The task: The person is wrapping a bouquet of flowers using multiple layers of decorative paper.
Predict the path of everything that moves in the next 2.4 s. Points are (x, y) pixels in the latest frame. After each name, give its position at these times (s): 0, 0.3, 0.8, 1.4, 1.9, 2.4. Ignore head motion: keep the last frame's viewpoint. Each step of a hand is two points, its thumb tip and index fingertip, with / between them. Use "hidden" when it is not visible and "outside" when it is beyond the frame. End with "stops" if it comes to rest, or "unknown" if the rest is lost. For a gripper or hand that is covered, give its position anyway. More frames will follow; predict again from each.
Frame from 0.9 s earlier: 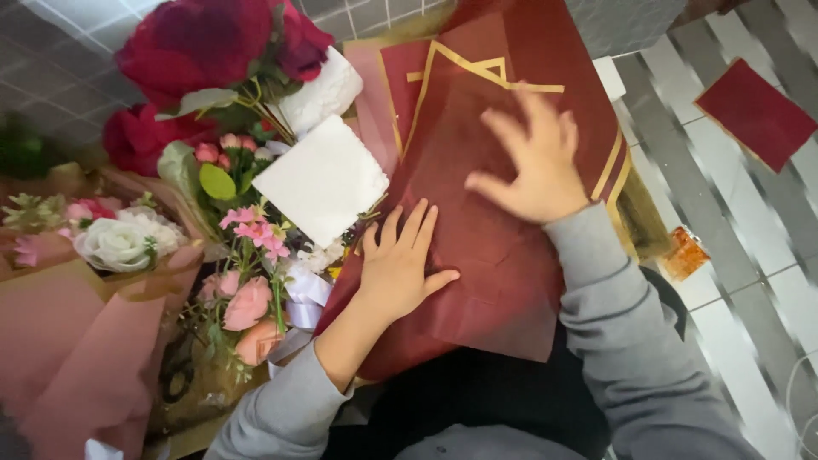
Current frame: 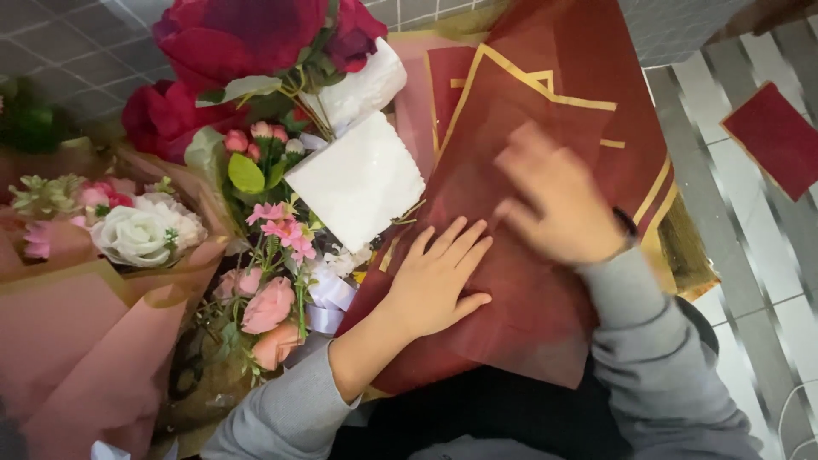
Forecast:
right hand: (501, 207)/(502, 155) (473, 269)/(459, 214) (522, 170)/(531, 126) (471, 233)/(461, 189) (504, 190)/(532, 116) (489, 221)/(502, 147)

